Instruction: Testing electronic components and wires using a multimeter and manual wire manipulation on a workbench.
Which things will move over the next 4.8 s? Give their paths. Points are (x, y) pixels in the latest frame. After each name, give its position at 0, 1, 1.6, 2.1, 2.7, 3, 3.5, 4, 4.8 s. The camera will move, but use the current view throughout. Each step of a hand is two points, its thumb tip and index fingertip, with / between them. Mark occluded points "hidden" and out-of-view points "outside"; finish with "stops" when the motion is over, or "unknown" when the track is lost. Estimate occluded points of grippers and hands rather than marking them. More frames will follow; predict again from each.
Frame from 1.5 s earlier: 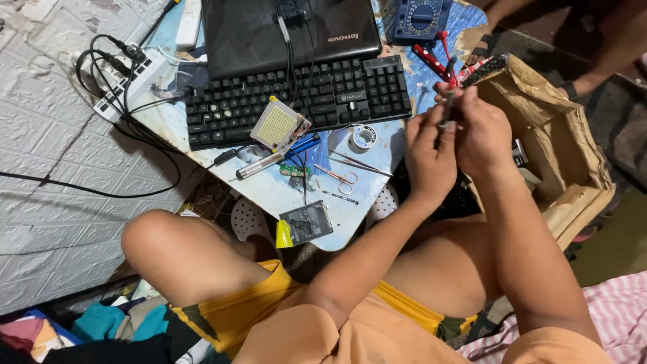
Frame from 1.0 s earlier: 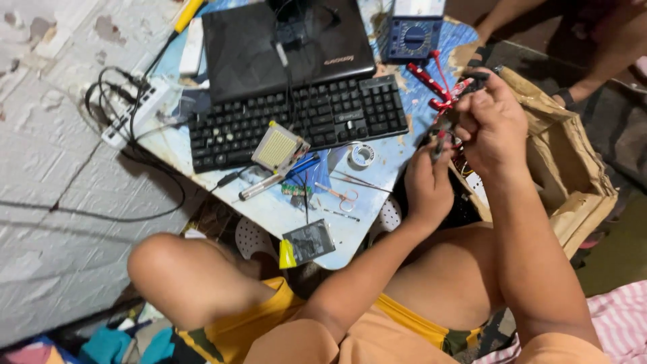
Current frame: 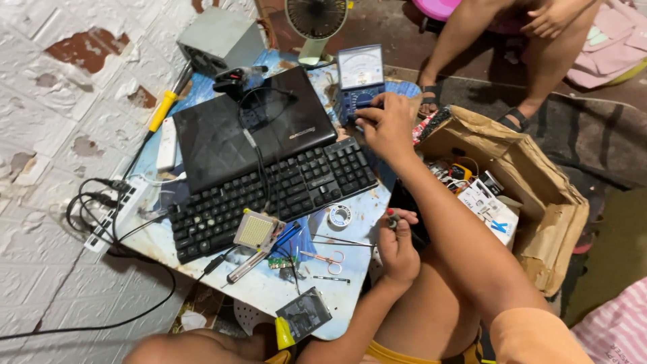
blue analog multimeter: (362, 83) (361, 87) (361, 87) (360, 87) (350, 113) (350, 113) (350, 113) (350, 113) hidden
red-tipped multimeter probe: (391, 217) (397, 223) (396, 225) (396, 225) (397, 231) (401, 236) (411, 269) (408, 286) (365, 324)
black-tipped multimeter probe: (391, 223) (395, 230) (392, 233) (392, 235) (393, 241) (398, 248) (403, 280) (393, 328) outside
left hand: (399, 219)/(413, 222) (404, 232)/(413, 225) (401, 234)/(411, 228) (401, 235)/(409, 227) (407, 246)/(412, 234) (407, 253)/(400, 226) (412, 303)/(376, 252) outside/(381, 317) (359, 355)/(362, 341)
right hand: (360, 120)/(359, 114) (353, 125)/(355, 120) (350, 123)/(380, 89) (345, 118)/(390, 68) (394, 121)/(402, 97) (430, 232)/(403, 236) (422, 321)/(405, 285) (396, 298)/(398, 283) (355, 329)/(347, 315)

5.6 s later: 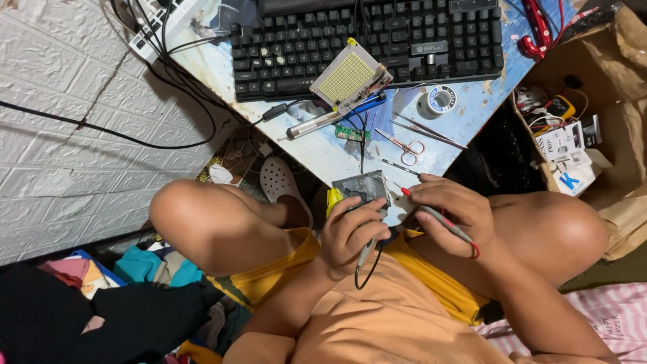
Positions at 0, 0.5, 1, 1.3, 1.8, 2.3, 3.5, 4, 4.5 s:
red-tipped multimeter probe: (437, 215) (436, 213) (435, 213) (432, 209) (431, 211) (442, 214) (441, 220) (439, 220) (455, 216)
black-tipped multimeter probe: (368, 246) (368, 242) (369, 240) (369, 239) (369, 236) (365, 215) (369, 212) (369, 212) (372, 223)
left hand: (387, 228)/(386, 225) (389, 227)/(386, 222) (391, 223)/(388, 219) (390, 223)/(388, 219) (388, 221)/(387, 221) (386, 202)/(383, 199) (389, 197)/(390, 196) (389, 197)/(388, 197) (391, 204)/(390, 203)
right hand: (419, 215)/(412, 199) (419, 213)/(411, 201) (414, 209)/(409, 201) (411, 204)/(407, 196) (409, 203)/(404, 197) (420, 209)/(413, 206) (417, 217)/(414, 214) (414, 216)/(414, 216) (435, 215)/(423, 209)

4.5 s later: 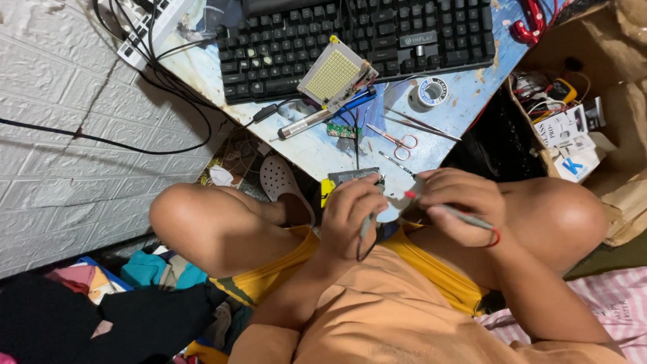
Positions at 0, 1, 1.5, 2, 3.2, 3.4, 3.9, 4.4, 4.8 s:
red-tipped multimeter probe: (450, 211) (469, 191) (437, 187) (435, 194) (450, 190) (461, 188) (471, 175) stops
black-tipped multimeter probe: (367, 220) (386, 230) (349, 199) (342, 196) (331, 212) (329, 212) (320, 213) (321, 213) (326, 212)
flat phone battery with yellow tape: (352, 184) (352, 184) (356, 188) (358, 189) (355, 197) (353, 198) (352, 203) (355, 203) (358, 206)
thin battery circuit strip: (397, 164) (397, 164) (397, 164) (397, 171) (402, 179) (409, 181) (411, 175) (408, 188) (410, 190)
left hand: (386, 201)/(385, 200) (389, 220)/(403, 211) (373, 208)/(363, 187) (373, 211)/(359, 180) (354, 211)/(350, 211) (348, 210)/(346, 211) (339, 213)/(337, 212) (340, 214)/(333, 212) (345, 213)/(335, 209)
right hand: (430, 210)/(418, 205) (454, 196)/(444, 181) (407, 189)/(413, 179) (402, 203)/(412, 191) (421, 195)/(422, 189) (429, 186)/(432, 184) (433, 183)/(448, 168) (436, 184)/(450, 174) (436, 184)/(454, 177)

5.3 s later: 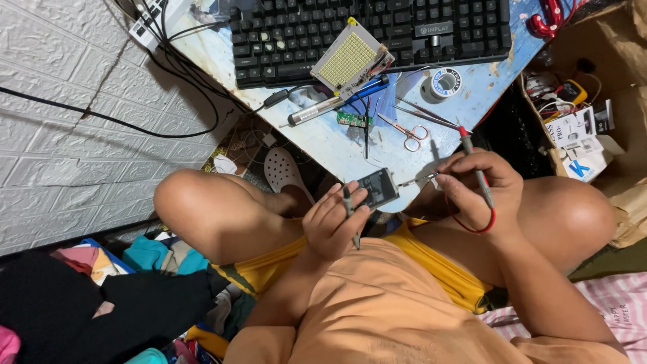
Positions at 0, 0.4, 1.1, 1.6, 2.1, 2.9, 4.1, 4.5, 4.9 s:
red-tipped multimeter probe: (477, 169) (472, 170) (469, 174) (469, 172) (472, 172) (464, 178) (460, 204) (435, 220) (422, 223)
black-tipped multimeter probe: (351, 210) (366, 211) (373, 210) (370, 208) (371, 206) (372, 208) (361, 206) (358, 201) (352, 200)
flat phone battery with yellow tape: (372, 192) (379, 188) (387, 190) stops
thin battery circuit strip: (417, 181) (415, 176) (407, 177) (408, 170) (410, 173) (409, 175) (416, 201) (399, 205) (389, 208)
left hand: (369, 209)/(370, 211) (388, 212)/(385, 208) (408, 226)/(391, 203) (409, 228)/(387, 198) (408, 226)/(388, 196) (410, 226)/(388, 197) (395, 217)/(378, 197) (389, 200)/(374, 194) (379, 195)/(368, 198)
right hand: (439, 178)/(456, 170) (436, 177)/(450, 171) (432, 179)/(442, 167) (436, 174)/(451, 163) (434, 169)/(448, 164) (426, 176)/(439, 171) (430, 200)/(429, 203) (413, 230)/(405, 224) (402, 232)/(397, 230)

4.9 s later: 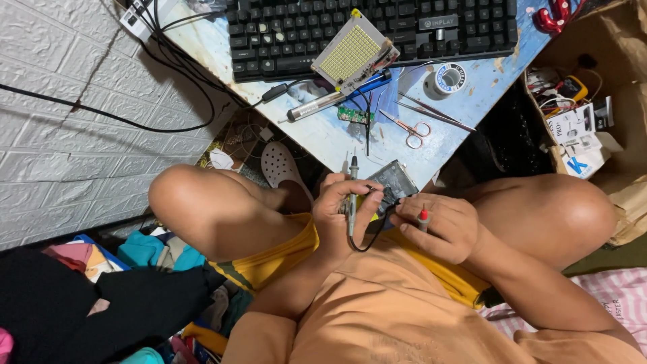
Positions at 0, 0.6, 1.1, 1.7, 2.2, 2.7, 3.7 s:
red-tipped multimeter probe: (423, 221) (421, 187) (426, 180) (489, 144) (585, 78) (569, 68) (474, 192)
black-tipped multimeter probe: (352, 197) (332, 206) (322, 219) (324, 215) (326, 216) (341, 215) (446, 183)
flat phone battery with yellow tape: (388, 187) (384, 194) (386, 198) (435, 155) (522, 88) (501, 80) (497, 81)
thin battery circuit strip: (389, 205) (355, 203) (345, 202) hidden hidden hidden (399, 205)
left hand: (379, 193)/(367, 196) (360, 202)/(348, 207) (349, 216)/(339, 227) (350, 211)/(342, 221) (350, 213)/(341, 218) (365, 211)/(359, 214) (417, 193)/(410, 162)
right hand: (402, 230)/(397, 228) (394, 217)/(407, 185) (391, 224)/(408, 181) (433, 181)/(476, 141) (514, 116)/(574, 70) (506, 107)/(548, 81) (428, 211)/(451, 200)

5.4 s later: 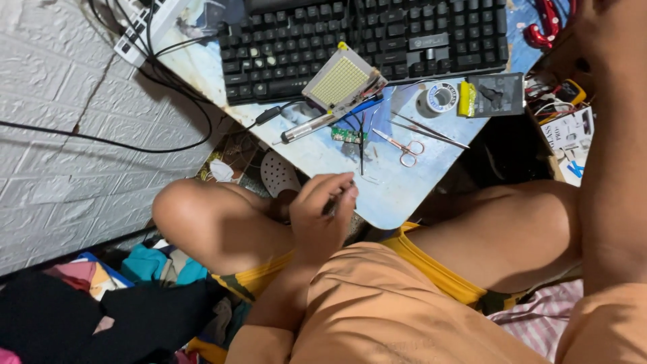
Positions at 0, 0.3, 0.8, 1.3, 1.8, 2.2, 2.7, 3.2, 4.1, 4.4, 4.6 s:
black-tipped multimeter probe: hidden hidden hidden hidden (589, 41) (557, 62) hidden hidden hidden hidden hidden
thin battery circuit strip: (338, 199) (338, 188) (339, 190) (339, 190) (342, 190) (343, 191) (343, 190) (342, 193) (342, 191) (339, 186) (339, 186)
left hand: (349, 188)/(353, 175) (335, 183)/(338, 170) (333, 180)/(336, 168) (333, 182)/(336, 169) (335, 180)/(338, 166) (338, 180)/(339, 166) (339, 179)/(339, 166) (337, 180)/(338, 168) (338, 173)/(338, 160) (334, 173)/(335, 165) (334, 181)/(333, 180)

